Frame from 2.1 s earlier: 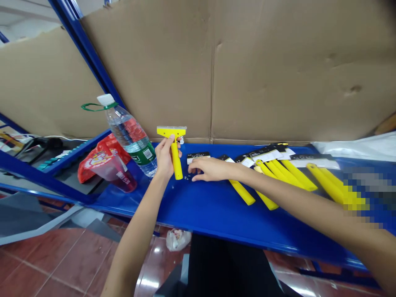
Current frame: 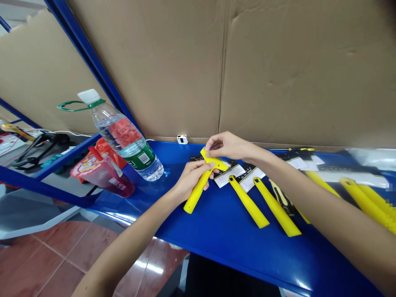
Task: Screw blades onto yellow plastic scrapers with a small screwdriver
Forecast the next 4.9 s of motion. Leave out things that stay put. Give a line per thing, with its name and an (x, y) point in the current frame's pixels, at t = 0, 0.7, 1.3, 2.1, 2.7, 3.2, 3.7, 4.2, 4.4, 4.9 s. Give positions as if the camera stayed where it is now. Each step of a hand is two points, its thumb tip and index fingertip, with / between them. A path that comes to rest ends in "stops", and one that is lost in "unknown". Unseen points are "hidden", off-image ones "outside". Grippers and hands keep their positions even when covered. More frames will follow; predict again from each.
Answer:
yellow plastic scraper with blade: (203, 179) (179, 160) (183, 161) (193, 169) (196, 172) (203, 161) (191, 164) (179, 158) stops
left hand: (216, 163)/(217, 168) (182, 142)/(183, 147) (188, 144)/(189, 150) (202, 152)/(203, 157) (207, 157)/(208, 164) (208, 165)/(213, 152) (200, 155)/(200, 146) (184, 148)/(182, 136) (185, 148)/(183, 137) (187, 149)/(185, 137)
right hand: (207, 155)/(207, 154) (196, 179)/(196, 179) (195, 186)/(194, 190) (202, 152)/(205, 153) (202, 153)/(204, 155) (209, 150)/(209, 151) (207, 142)/(207, 146) (207, 189)/(204, 190) (206, 188)/(204, 188) (201, 183)/(200, 185)

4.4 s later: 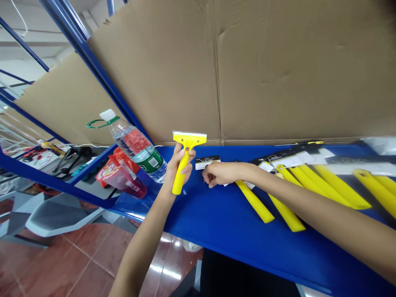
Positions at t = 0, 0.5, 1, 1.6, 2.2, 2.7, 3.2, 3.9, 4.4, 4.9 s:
yellow plastic scraper with blade: (184, 160) (185, 160) (191, 163) (202, 170) (204, 173) (203, 171) (186, 161) (185, 161) (191, 165) (196, 167)
left hand: (187, 151)/(186, 141) (189, 151)/(187, 141) (196, 152)/(193, 139) (209, 159)/(209, 147) (213, 161)/(216, 150) (211, 160)/(214, 148) (189, 150)/(185, 136) (187, 150)/(183, 137) (197, 155)/(194, 142) (201, 157)/(200, 145)
right hand: (212, 187)/(210, 187) (207, 183)/(206, 185) (215, 160)/(218, 162) (212, 150)/(214, 152) (213, 151)/(215, 152) (207, 151)/(217, 148) (208, 172)/(206, 170) (208, 166)/(211, 167) (210, 147)/(213, 149) (214, 150)/(219, 152)

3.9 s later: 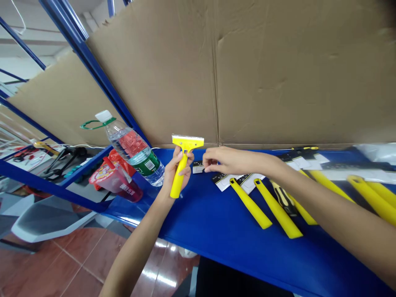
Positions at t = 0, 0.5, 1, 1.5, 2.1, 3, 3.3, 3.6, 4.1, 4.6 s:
yellow plastic scraper with blade: (182, 164) (188, 168) (193, 171) (196, 172) (216, 161) (215, 166) (220, 171) (223, 175) stops
black and cream screwdriver: (283, 198) (283, 198) (283, 198) (283, 198) (283, 198) (285, 142) (283, 106) (274, 122) (266, 129) (257, 136)
left hand: (185, 153)/(181, 140) (194, 159)/(192, 145) (199, 160)/(198, 148) (202, 162)/(201, 147) (222, 151)/(220, 134) (222, 155)/(220, 142) (226, 159)/(224, 148) (230, 163)/(229, 151) stops
right hand: (205, 170)/(209, 171) (208, 151)/(210, 153) (211, 154)/(217, 156) (214, 156)/(217, 153) (262, 183)/(290, 181) (282, 156)/(292, 153) (286, 110)/(288, 102) (280, 126)/(271, 121) (269, 133)/(261, 130) (256, 141)/(252, 136)

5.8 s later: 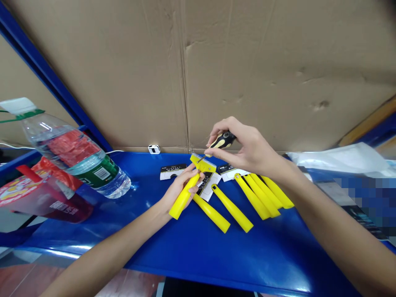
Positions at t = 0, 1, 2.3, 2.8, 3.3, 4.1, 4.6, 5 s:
black and cream screwdriver: (218, 144) (219, 141) (218, 145) (218, 146) (220, 146) (223, 153) (221, 149) (220, 141)
left hand: (198, 170)/(200, 159) (196, 168)/(197, 156) (192, 165)/(192, 154) (192, 165)/(191, 154) (196, 167)/(194, 160) (201, 172)/(203, 168) (200, 170)/(202, 165) (205, 175)/(207, 169)
right hand: (209, 154)/(211, 141) (210, 153)/(213, 138) (212, 154)/(217, 146) (216, 151)/(217, 147) (218, 151)/(215, 151) (221, 157)/(217, 158) (218, 154)/(215, 147) (214, 150)/(213, 138)

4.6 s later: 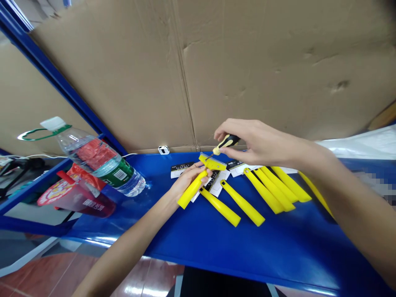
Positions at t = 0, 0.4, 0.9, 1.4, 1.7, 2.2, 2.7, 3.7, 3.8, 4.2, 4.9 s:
black and cream screwdriver: (224, 144) (223, 138) (220, 141) (222, 136) (221, 135) (210, 134) (213, 135) (215, 135) (215, 133) (215, 135) (210, 134)
left hand: (207, 167)/(209, 162) (212, 171)/(214, 166) (209, 169)/(210, 165) (209, 169)/(208, 163) (207, 167)/(207, 162) (204, 166)/(203, 161) (201, 164)/(198, 157) (204, 166)/(200, 160) (204, 166)/(200, 160) stops
right hand: (221, 150)/(218, 143) (217, 147)/(216, 134) (214, 150)/(213, 136) (212, 150)/(210, 128) (212, 148)/(212, 130) (202, 144)/(197, 130) (206, 144)/(206, 130) (204, 145)/(206, 128) (204, 143)/(208, 128) (204, 145)/(208, 129) (203, 147)/(206, 129)

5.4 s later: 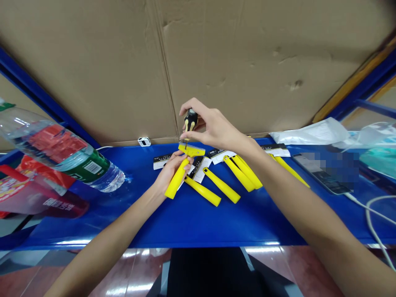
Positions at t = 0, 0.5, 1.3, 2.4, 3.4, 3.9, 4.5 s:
black and cream screwdriver: (189, 125) (198, 111) (204, 129) (220, 111) (206, 117) (198, 121) (196, 121)
left hand: (187, 155)/(182, 151) (186, 153)/(181, 147) (182, 150)/(177, 143) (191, 155)/(186, 150) (190, 156)/(186, 150) (190, 157)/(185, 151) (183, 153)/(177, 148)
right hand: (184, 137)/(182, 118) (183, 118)/(190, 98) (194, 146)/(199, 136) (207, 116)/(210, 103) (192, 128)/(195, 107) (189, 136)/(191, 115) (188, 135)/(187, 116)

